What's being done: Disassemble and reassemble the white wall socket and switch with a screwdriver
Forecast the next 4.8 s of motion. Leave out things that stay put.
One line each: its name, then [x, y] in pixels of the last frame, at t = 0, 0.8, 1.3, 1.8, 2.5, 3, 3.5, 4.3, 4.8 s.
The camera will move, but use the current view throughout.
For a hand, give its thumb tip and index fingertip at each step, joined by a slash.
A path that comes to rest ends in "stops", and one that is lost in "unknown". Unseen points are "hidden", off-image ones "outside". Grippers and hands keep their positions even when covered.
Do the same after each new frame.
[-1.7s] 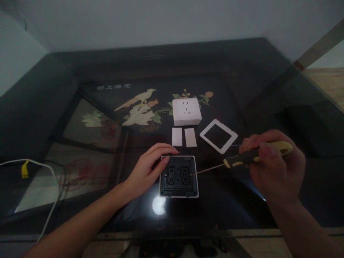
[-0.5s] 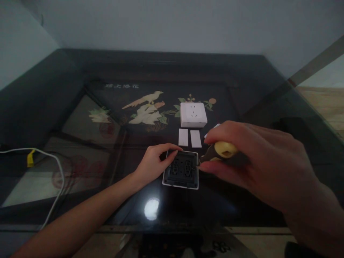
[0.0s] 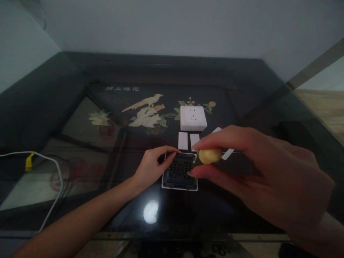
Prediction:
yellow and black screwdriver: [206, 157] [214, 157] [215, 153] [216, 156] [208, 162] [212, 155] [210, 148] [206, 159] [211, 156]
right hand: [192, 162]/[191, 149] [216, 157]/[192, 146] [218, 157]/[188, 141] [219, 157]/[190, 146] [208, 162]/[193, 155] [207, 154]/[191, 145] [211, 150]/[187, 133] [201, 163]/[189, 152] [208, 156]/[193, 147]

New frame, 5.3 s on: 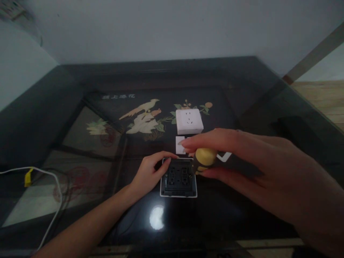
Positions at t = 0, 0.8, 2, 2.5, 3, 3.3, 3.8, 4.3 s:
yellow and black screwdriver: [203, 159] [201, 163] [203, 164] [194, 170] [198, 166] [200, 174] [201, 168] [199, 168]
right hand: [201, 164]/[177, 149] [198, 166]/[179, 151] [193, 179]/[181, 155] [190, 172]/[171, 156] [192, 172]/[174, 155] [193, 177]/[173, 162] [195, 172]/[176, 158] [193, 174]/[175, 157]

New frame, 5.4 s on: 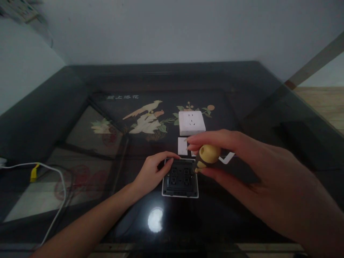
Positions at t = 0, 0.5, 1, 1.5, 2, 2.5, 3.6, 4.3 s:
yellow and black screwdriver: [207, 156] [204, 158] [202, 171] [200, 165] [200, 160] [194, 160] [136, 155] [145, 155]
left hand: [172, 160]/[179, 159] [171, 159]/[179, 159] [172, 160]/[180, 159] [172, 160]/[180, 158] [171, 160]/[179, 159] [171, 160]/[179, 158] [107, 151]/[131, 135] [124, 152]/[137, 138]
right hand: [203, 162]/[182, 146] [201, 165]/[176, 148] [197, 178]/[174, 162] [193, 172]/[178, 159] [191, 169]/[180, 150] [189, 167]/[171, 145] [201, 165]/[196, 150] [190, 201]/[186, 165]

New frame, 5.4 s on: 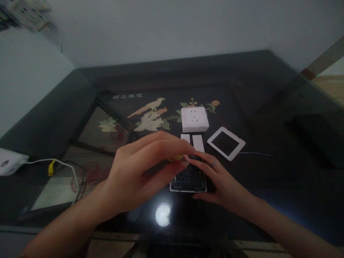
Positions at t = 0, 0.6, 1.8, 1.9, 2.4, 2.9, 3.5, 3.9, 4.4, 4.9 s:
yellow and black screwdriver: [177, 158] [164, 157] [163, 153] [163, 153] [164, 153] [161, 154] [161, 149] [163, 150] [162, 153] [162, 155]
left hand: [182, 163]/[203, 153] [166, 170]/[191, 161] [170, 164]/[187, 139] [176, 167]/[190, 137] [171, 163]/[179, 143] [170, 162]/[178, 141] [168, 158]/[178, 138] [170, 161]/[180, 145] [171, 166]/[186, 143] unknown

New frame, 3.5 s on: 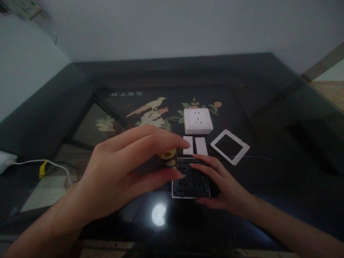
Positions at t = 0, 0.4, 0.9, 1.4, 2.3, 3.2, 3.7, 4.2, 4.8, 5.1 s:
yellow and black screwdriver: [169, 156] [171, 158] [171, 161] [171, 164] [171, 171] [176, 164] [179, 165] [175, 164] [168, 170] [163, 166]
left hand: [176, 166]/[189, 145] [178, 170]/[192, 154] [180, 176]/[200, 151] unknown

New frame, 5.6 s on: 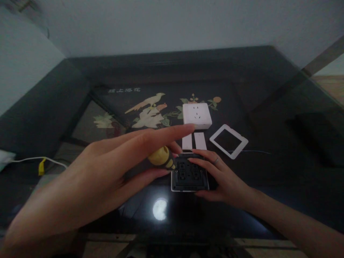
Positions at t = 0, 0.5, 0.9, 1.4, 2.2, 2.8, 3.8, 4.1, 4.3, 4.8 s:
yellow and black screwdriver: [163, 158] [163, 159] [158, 157] [142, 120] [165, 131] [163, 136] stops
left hand: [166, 168]/[188, 128] [163, 166]/[190, 139] [159, 165]/[185, 122] [147, 125]/[142, 107] [161, 139]/[165, 130] [184, 179]/[191, 153] [183, 197]/[188, 159] [185, 197]/[190, 160] [180, 188]/[190, 163] [179, 184]/[193, 168]
right hand: [196, 190]/[189, 160] [195, 190]/[189, 161] [196, 189]/[189, 160] [195, 190]/[190, 161] [196, 191]/[192, 162] [194, 191]/[192, 162] [198, 190]/[190, 165] [204, 183]/[190, 166] [205, 181]/[189, 168] [209, 180]/[193, 174]

